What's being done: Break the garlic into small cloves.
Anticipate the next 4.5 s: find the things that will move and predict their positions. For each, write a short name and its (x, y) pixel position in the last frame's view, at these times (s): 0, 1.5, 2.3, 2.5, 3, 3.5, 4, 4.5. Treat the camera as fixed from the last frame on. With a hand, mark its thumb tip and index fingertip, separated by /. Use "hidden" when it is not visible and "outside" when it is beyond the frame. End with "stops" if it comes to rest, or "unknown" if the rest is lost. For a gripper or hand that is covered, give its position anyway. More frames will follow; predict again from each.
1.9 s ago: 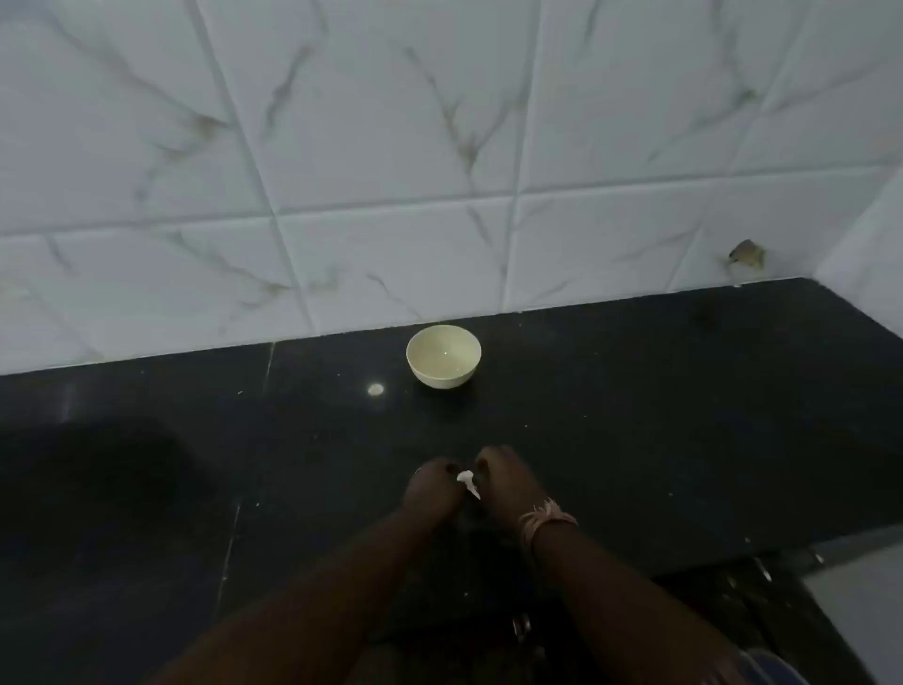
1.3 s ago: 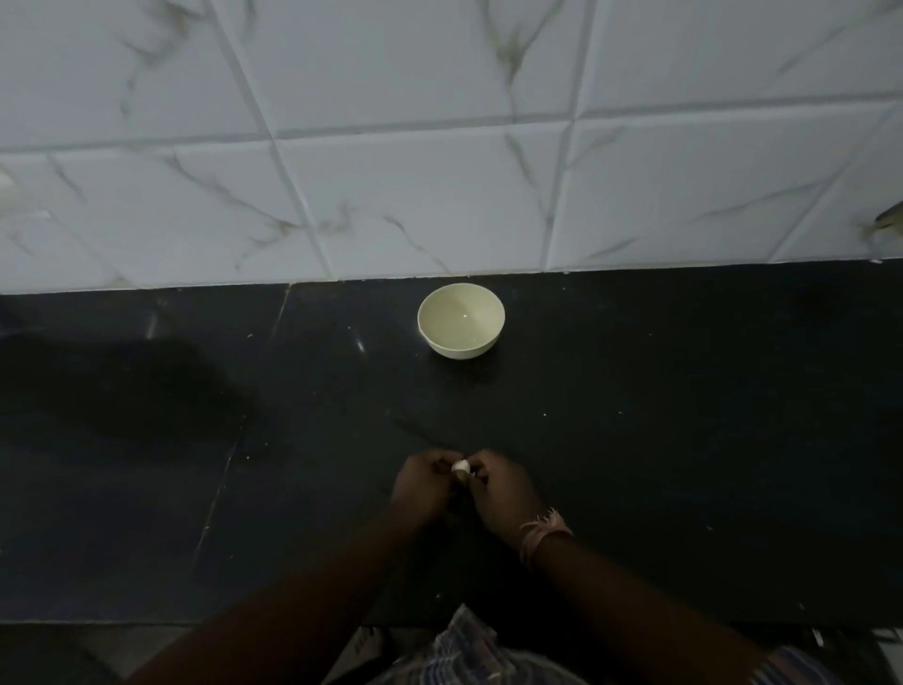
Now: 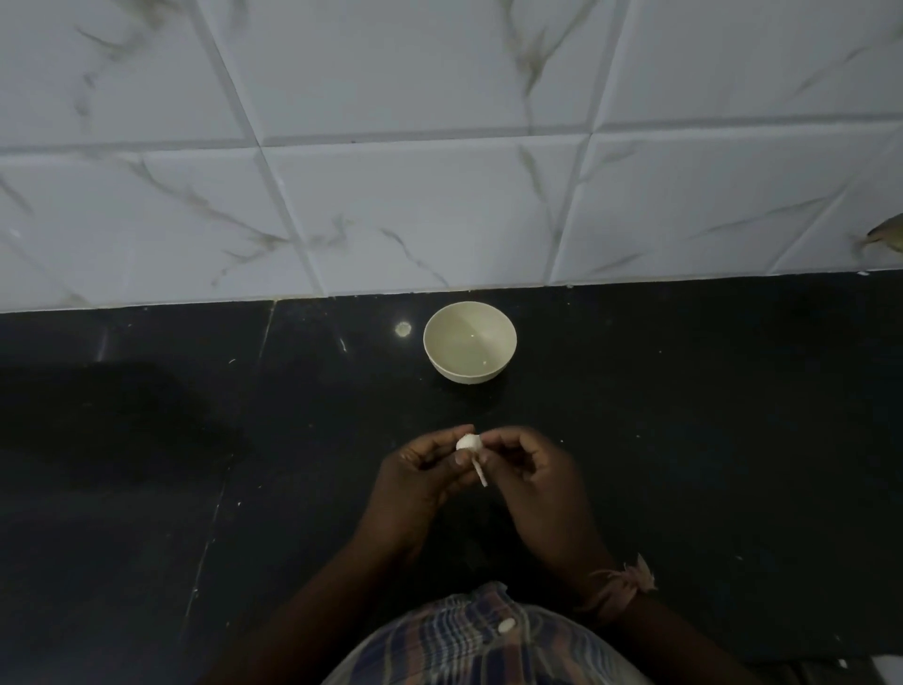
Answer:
white garlic bulb with stem: (470, 445) (479, 457) (475, 479) (475, 484) (470, 496) (464, 500) (469, 486) (477, 487)
small garlic clove: hidden hidden (511, 475) (515, 484) (530, 476) stops
left hand: (467, 458)/(470, 434) (476, 465)/(488, 444) (469, 482)/(479, 467) (470, 489)/(477, 473) (466, 500)/(472, 488) (459, 503)/(468, 492) (466, 497)/(473, 477) (474, 497)/(480, 478)
right hand: (482, 452)/(480, 442) (480, 461)/(488, 455) (511, 479)/(503, 467) (523, 485)/(516, 479) (533, 475)/(528, 465) (541, 492)/(539, 485) (477, 491)/(479, 477) (487, 492)/(485, 480)

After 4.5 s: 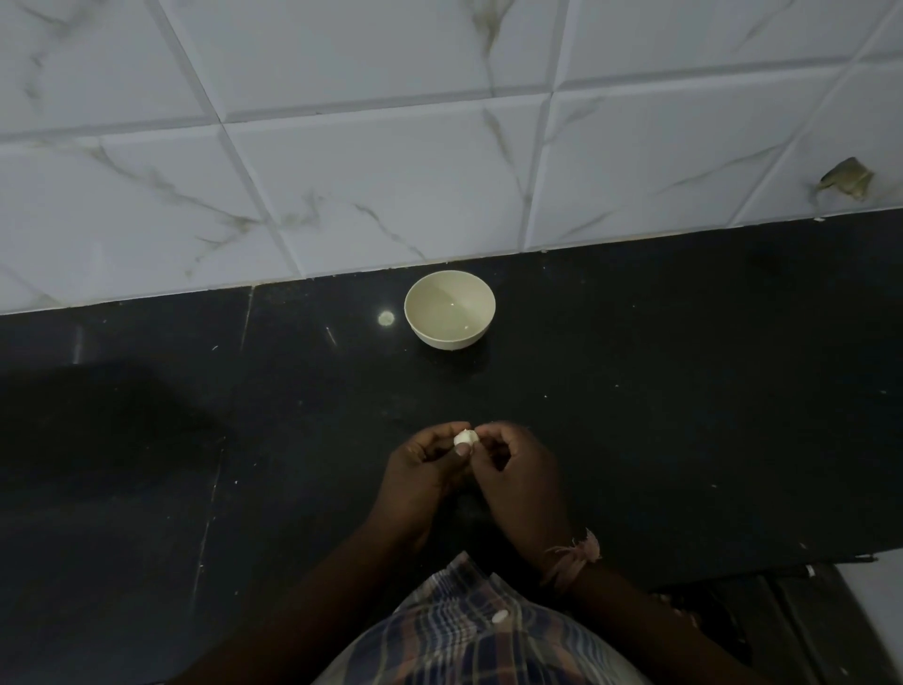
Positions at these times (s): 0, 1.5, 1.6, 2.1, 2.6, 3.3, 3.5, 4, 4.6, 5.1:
white garlic bulb with stem: (466, 439) (466, 430) (467, 430) (474, 431) (470, 438) (476, 463) (476, 462) (481, 462) (472, 446) (472, 437)
left hand: (464, 449)/(468, 431) (464, 442)/(470, 420) (465, 444)/(471, 423) (471, 436)/(481, 420) (469, 442)/(482, 433) (474, 464)/(478, 456) (473, 464)/(478, 455) (475, 466)/(484, 452) (467, 455)/(476, 436) (470, 449)/(477, 428)
right hand: (475, 442)/(473, 431) (480, 435)/(473, 421) (479, 436)/(475, 422) (478, 435)/(478, 426) (477, 438)/(472, 436) (528, 449)/(526, 450) (529, 443)/(525, 443) (534, 453)/(530, 448) (482, 445)/(479, 436) (476, 438)/(477, 438)

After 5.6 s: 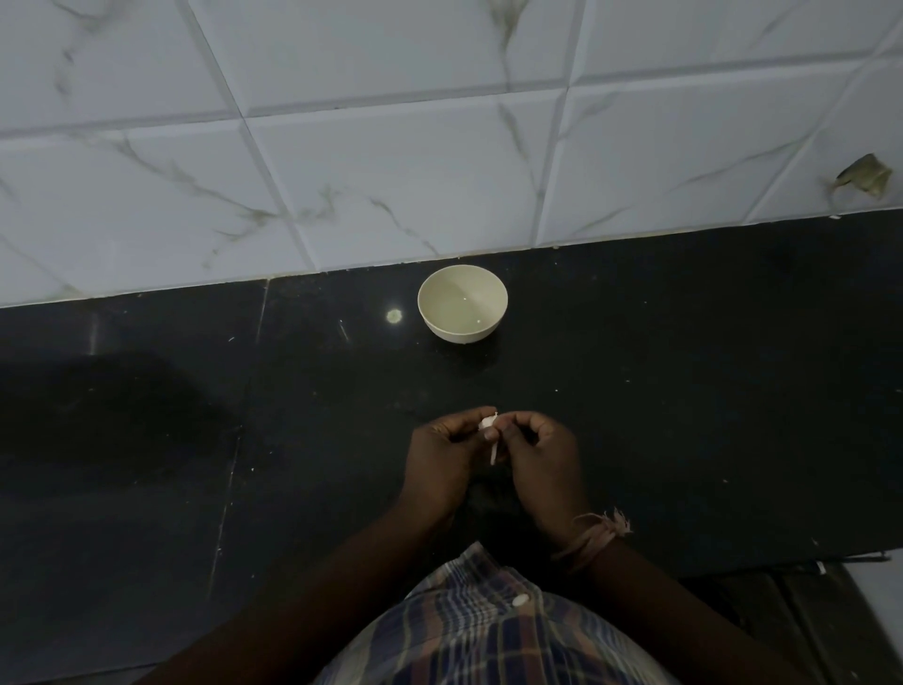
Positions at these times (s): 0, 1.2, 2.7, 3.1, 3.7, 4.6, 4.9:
white garlic bulb with stem: (490, 424) (482, 444) (500, 421) (488, 438) (489, 443) (487, 437) (497, 450)
left hand: (491, 433)/(494, 411) (479, 450)/(483, 435) (495, 426)/(499, 415) (482, 434)/(485, 427) (483, 447)/(488, 430) (484, 442)/(489, 425) (495, 448)/(502, 437)
right hand: (504, 419)/(497, 419) (547, 441)/(542, 448) (505, 422)/(502, 430) (567, 426)/(556, 446) (545, 441)/(542, 434) (502, 432)/(493, 434) (520, 443)/(516, 460)

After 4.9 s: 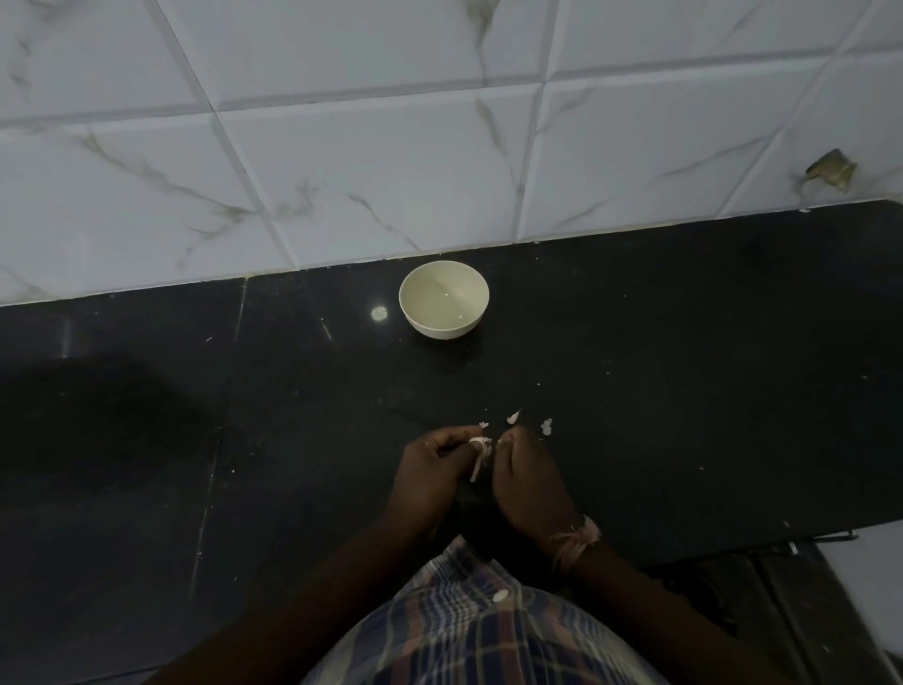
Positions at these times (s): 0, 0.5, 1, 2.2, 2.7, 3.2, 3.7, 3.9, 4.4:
white garlic bulb with stem: (480, 445) (469, 447) (471, 434) (467, 428) (472, 420) (476, 428) (483, 448) (487, 446) (490, 434)
left hand: (477, 443)/(484, 432) (467, 444)/(471, 434) (469, 446)/(474, 427) (462, 437)/(468, 424) (467, 428)/(473, 414) (471, 434)/(478, 425) (480, 454)/(487, 449) (482, 452)/(491, 446) (493, 445)/(497, 431)
right hand: (502, 437)/(499, 454) (538, 445)/(529, 441) (474, 435)/(475, 435) (475, 430)/(469, 424) (477, 423)/(474, 421) (477, 430)/(477, 438) (484, 452)/(484, 468) (487, 448)/(488, 464) (495, 440)/(493, 431)

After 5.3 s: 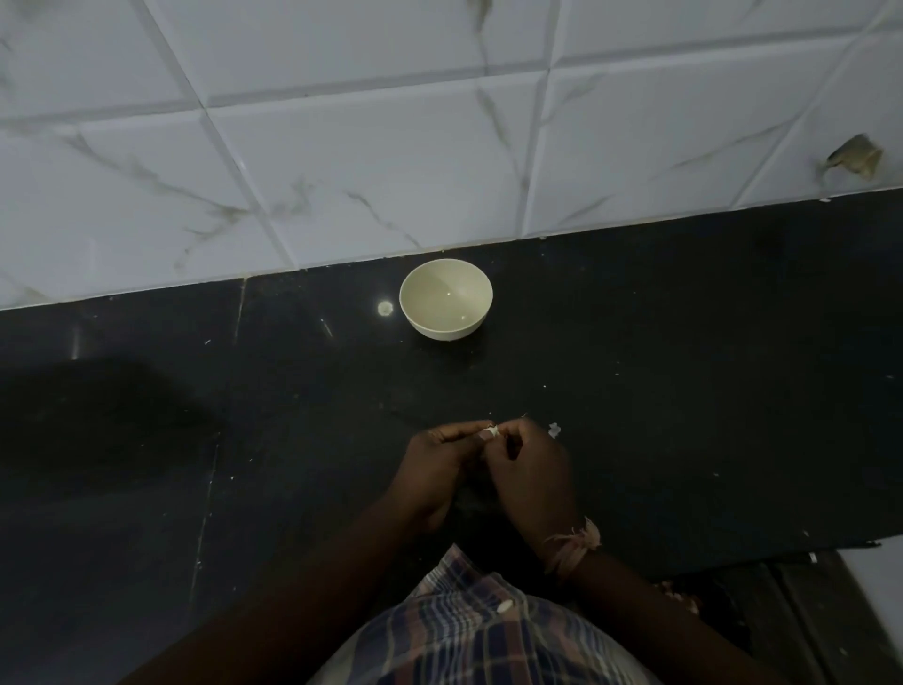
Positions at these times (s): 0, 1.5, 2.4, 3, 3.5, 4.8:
white garlic bulb with stem: (491, 432) (480, 432) (485, 411) (482, 412) (477, 410) (474, 436)
left hand: (485, 436)/(494, 430) (469, 435)/(485, 425) (479, 418)/(487, 405) (474, 418)/(482, 406) (468, 412)/(480, 402) (464, 448)/(481, 418)
right hand: (491, 432)/(490, 434) (537, 432)/(533, 427) (492, 417)/(489, 409) (490, 412)/(484, 410) (488, 409)/(481, 410) (553, 425)/(543, 426)

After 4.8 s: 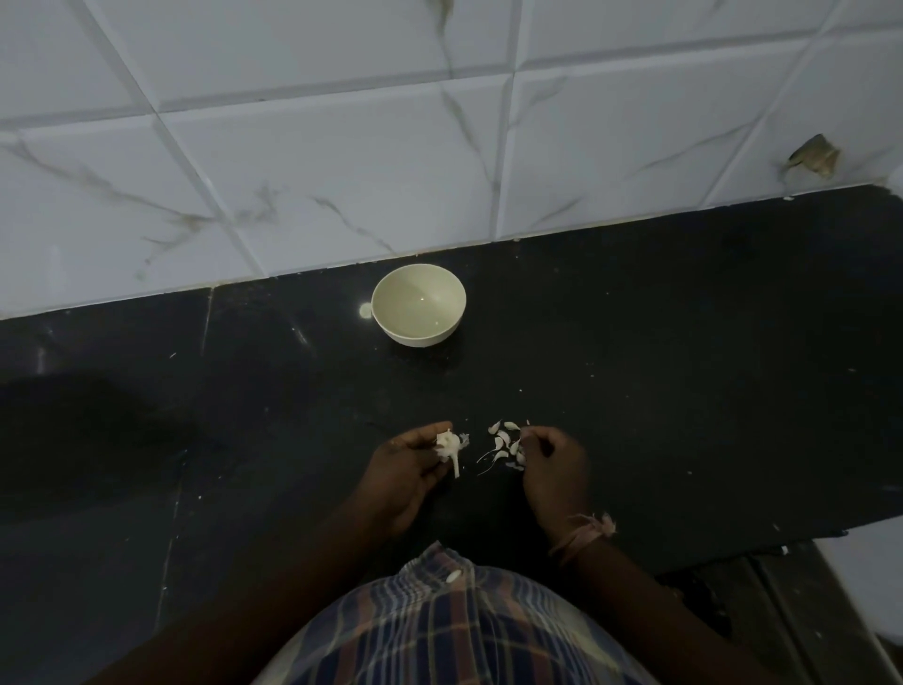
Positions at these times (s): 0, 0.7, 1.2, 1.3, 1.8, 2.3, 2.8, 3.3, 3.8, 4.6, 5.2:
white garlic bulb with stem: (449, 445) (440, 444) (433, 424) (432, 424) (438, 425) (445, 423) (453, 421) (449, 405) (445, 415) (450, 418) (455, 432)
left hand: (439, 457)/(454, 427) (442, 450)/(446, 432) (434, 437)/(439, 415) (432, 438)/(437, 416) (442, 434)/(446, 411) (447, 429)/(450, 407) (453, 427)/(456, 406) (447, 416)/(451, 390) (446, 425)/(452, 397) (444, 429)/(456, 406) (451, 432)/(460, 416)
right hand: (527, 431)/(518, 432) (453, 442)/(448, 435) (446, 426)/(434, 423) (443, 428)/(433, 427) (447, 422)/(441, 424) (454, 423)/(447, 424) (460, 424)/(445, 423) (458, 406)/(447, 408) (445, 418)/(443, 426) (449, 416)/(447, 432) (463, 431)/(453, 435)

